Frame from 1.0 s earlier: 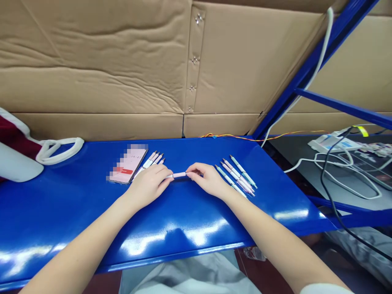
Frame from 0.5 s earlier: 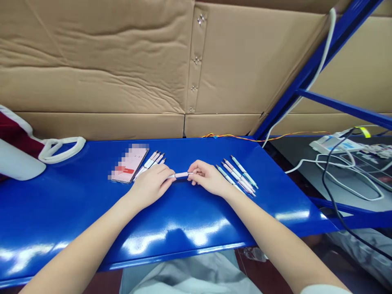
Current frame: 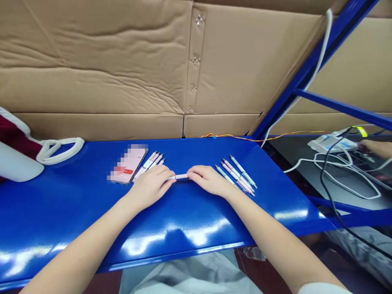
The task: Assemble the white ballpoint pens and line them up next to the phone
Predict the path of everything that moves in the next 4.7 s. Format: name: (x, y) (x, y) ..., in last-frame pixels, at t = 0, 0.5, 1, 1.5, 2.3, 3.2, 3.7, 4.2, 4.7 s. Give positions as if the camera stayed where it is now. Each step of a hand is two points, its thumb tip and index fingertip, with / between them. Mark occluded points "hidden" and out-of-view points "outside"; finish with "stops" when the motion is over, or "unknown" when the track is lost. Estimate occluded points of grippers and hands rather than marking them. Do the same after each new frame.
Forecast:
pink and white ballpoint pen: (175, 177) (175, 177) (176, 177) (170, 190) (157, 171) (159, 164) stops
light blue and white ballpoint pen: (230, 180) (230, 180) (230, 180) hidden hidden hidden (191, 174) (182, 174) (176, 175)
left hand: (173, 179)/(174, 178) (173, 180)/(175, 178) (175, 180)/(175, 179) (177, 184)/(171, 187) (161, 171)/(158, 171) (245, 221)/(245, 217) (193, 178)/(189, 172) (181, 175)/(180, 174) (175, 175)/(176, 177)
right hand: (189, 175)/(188, 177) (190, 175)/(189, 178) (190, 177)/(189, 182) (200, 163)/(201, 171) (216, 165)/(217, 166) (185, 163)/(186, 162) (196, 155)/(198, 157) (194, 173)/(194, 177) (187, 175)/(189, 179)

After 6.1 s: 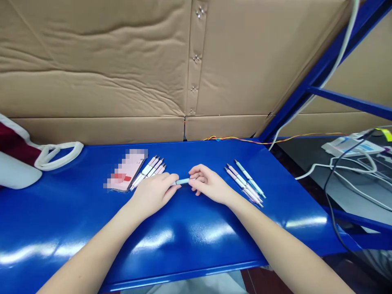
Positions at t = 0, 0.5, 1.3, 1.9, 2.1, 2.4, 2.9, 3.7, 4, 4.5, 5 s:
light blue and white ballpoint pen: (175, 183) (176, 185) (175, 187) (173, 182) (173, 181) (172, 178) (165, 185) (171, 181) stops
small dark metal pen tip: hidden (193, 180) (201, 175) (198, 178) (196, 178) stops
small metal pen spring: hidden hidden hidden hidden hidden (183, 190) (181, 189) (193, 176) (192, 177) (190, 177) (188, 175)
left hand: (178, 186)/(177, 183) (178, 186)/(176, 187) (179, 188)/(177, 188) (180, 188)/(177, 182) (182, 188)/(184, 189) (180, 188)/(181, 189) (169, 187)/(164, 184) (167, 184)/(169, 183) (168, 185)/(171, 184) (170, 184)/(172, 183) (168, 182)/(170, 180)
right hand: (190, 182)/(191, 180) (192, 182)/(192, 180) (201, 177)/(200, 177) (189, 184)/(187, 185) (187, 185)/(186, 190) (194, 181)/(190, 179) (184, 191)/(184, 190) (199, 175)/(196, 178) (198, 177)/(195, 179) (199, 180)/(191, 173) (197, 185)/(191, 181)

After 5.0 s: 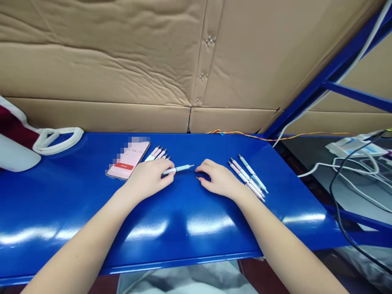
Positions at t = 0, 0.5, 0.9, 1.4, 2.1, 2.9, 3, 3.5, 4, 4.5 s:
light blue and white ballpoint pen: (175, 170) (177, 173) (179, 174) (182, 172) (186, 174) (185, 173) (184, 172) (187, 173) (164, 168) (170, 162)
pink and white ballpoint pen: (247, 181) (247, 181) (247, 181) (247, 181) (247, 181) (247, 181) (247, 181) (247, 181) (225, 179) (201, 177)
small dark metal pen tip: (199, 171) (199, 170) (196, 172) (200, 170) hidden hidden hidden hidden (173, 158) (172, 158)
left hand: (172, 172)/(174, 171) (174, 175)/(175, 174) (176, 176)/(177, 175) (178, 175)/(180, 173) (183, 177)/(184, 176) (182, 175)/(182, 174) (182, 175)/(182, 174) (185, 177)/(182, 176) (166, 169)/(161, 171) (188, 176)/(185, 172)
right hand: (201, 176)/(195, 172) (201, 172)/(197, 171) (198, 173)/(194, 173) (198, 172)/(199, 169) (201, 167)/(204, 177) (201, 167)/(203, 175) (200, 167)/(203, 174) (200, 163)/(206, 175) (230, 165)/(237, 167) (211, 160)/(213, 161)

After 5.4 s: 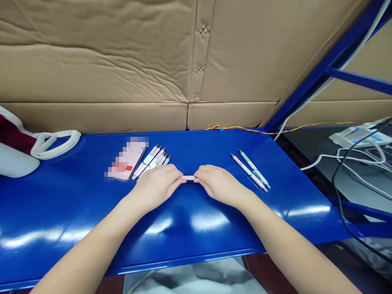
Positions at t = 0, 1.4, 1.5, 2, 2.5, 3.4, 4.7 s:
pink and white ballpoint pen: (183, 178) (182, 174) (182, 174) (182, 174) (178, 182) hidden (178, 171)
small metal pen spring: hidden hidden hidden hidden hidden (191, 177) (207, 156)
left hand: (184, 179)/(181, 180) (184, 176)/(183, 175) (184, 176)/(183, 175) (183, 175)/(183, 175) (183, 179)/(176, 183) (191, 184)/(187, 178) (180, 175)/(175, 175)
right hand: (196, 179)/(198, 184) (195, 169)/(196, 174) (195, 170)/(197, 178) (197, 173)/(199, 172) (203, 169)/(202, 169) (205, 176)/(199, 171) (210, 157)/(208, 155)

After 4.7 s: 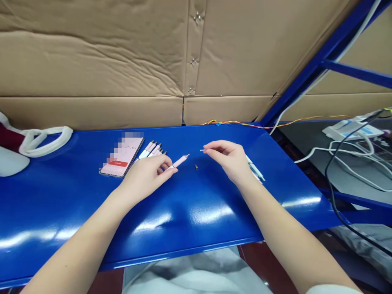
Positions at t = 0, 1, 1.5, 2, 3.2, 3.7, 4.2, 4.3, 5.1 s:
pink and white ballpoint pen: (173, 166) (175, 167) (176, 168) (168, 156) (174, 159) (175, 162) (176, 163) stops
small dark metal pen tip: (197, 167) hidden hidden hidden (196, 157) (193, 161) hidden hidden hidden
small metal pen spring: (202, 150) (194, 159) (193, 162) (182, 142) (191, 158) hidden hidden hidden hidden
left hand: (176, 170)/(171, 170) (176, 170)/(172, 169) (177, 172)/(173, 171) (171, 159)/(169, 157) (173, 162)/(173, 160) (175, 164)/(175, 162) stops
right hand: (206, 151)/(204, 149) (199, 157)/(196, 157) (195, 160)/(193, 160) (188, 169)/(184, 161) (197, 160)/(197, 158) (193, 161)/(191, 160) (193, 161)/(193, 166) stops

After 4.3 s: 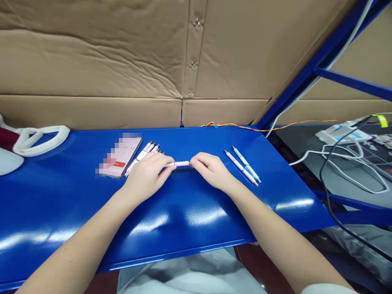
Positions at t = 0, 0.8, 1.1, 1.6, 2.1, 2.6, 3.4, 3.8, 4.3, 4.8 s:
pink and white ballpoint pen: (175, 164) (175, 165) (175, 165) (178, 165) (158, 173) (162, 163) (165, 157) stops
pink and white ballpoint pen: (241, 168) (241, 168) (241, 168) (241, 168) hidden hidden (177, 168) (176, 171) (176, 172) (179, 177)
left hand: (174, 166)/(174, 164) (175, 167)/(175, 165) (175, 168)/(175, 163) (175, 169)/(174, 167) (164, 167)/(157, 169) (169, 166)/(162, 165) (179, 172)/(177, 167) (179, 174)/(178, 172) (179, 174)/(181, 173) (179, 177)/(175, 181)
right hand: (191, 162)/(191, 166) (192, 162)/(190, 166) (190, 163)/(189, 167) (192, 158)/(197, 170) (225, 154)/(231, 155) (222, 155)/(225, 156) (191, 158)/(194, 173) (189, 162)/(198, 174) (188, 163)/(198, 174) (190, 177)/(191, 182)

